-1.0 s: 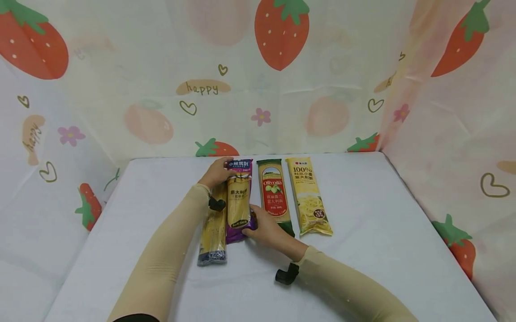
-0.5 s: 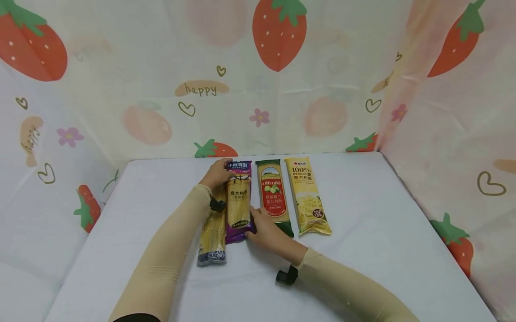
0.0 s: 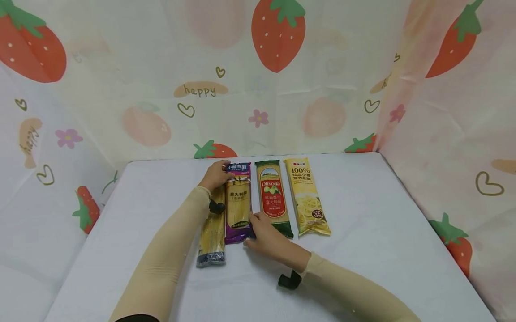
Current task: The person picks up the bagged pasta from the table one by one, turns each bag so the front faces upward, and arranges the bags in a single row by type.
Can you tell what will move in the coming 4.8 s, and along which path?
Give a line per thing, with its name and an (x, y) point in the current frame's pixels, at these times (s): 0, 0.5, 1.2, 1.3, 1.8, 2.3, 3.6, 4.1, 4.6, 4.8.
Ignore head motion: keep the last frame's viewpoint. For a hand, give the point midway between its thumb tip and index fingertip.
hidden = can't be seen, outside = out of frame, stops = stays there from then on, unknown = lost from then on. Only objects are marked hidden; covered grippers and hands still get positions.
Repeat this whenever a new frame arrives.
clear spaghetti bag with dark blue label and ends: (212, 225) (212, 225) (212, 225) (212, 225) (212, 222) (211, 224) (219, 210) (220, 205) stops
left hand: (231, 167) (220, 171) (216, 182) (216, 182) (216, 182) (212, 184) (211, 173) (212, 173) (212, 169) (212, 169)
right hand: (245, 222) (239, 226) (213, 238) (212, 238) (212, 242) (212, 243) (223, 228) (225, 223) (225, 219) (226, 218)

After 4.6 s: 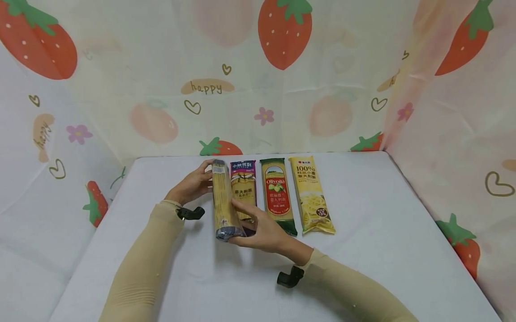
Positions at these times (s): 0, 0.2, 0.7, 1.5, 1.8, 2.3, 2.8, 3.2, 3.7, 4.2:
clear spaghetti bag with dark blue label and ends: (224, 199) (224, 198) (226, 194) (226, 200) (223, 201) (217, 201) (215, 198) (214, 196) (210, 197) (208, 196)
right hand: (230, 216) (230, 215) (233, 211) (238, 212) (236, 216) (229, 217) (223, 214) (219, 211) (214, 210) (213, 210)

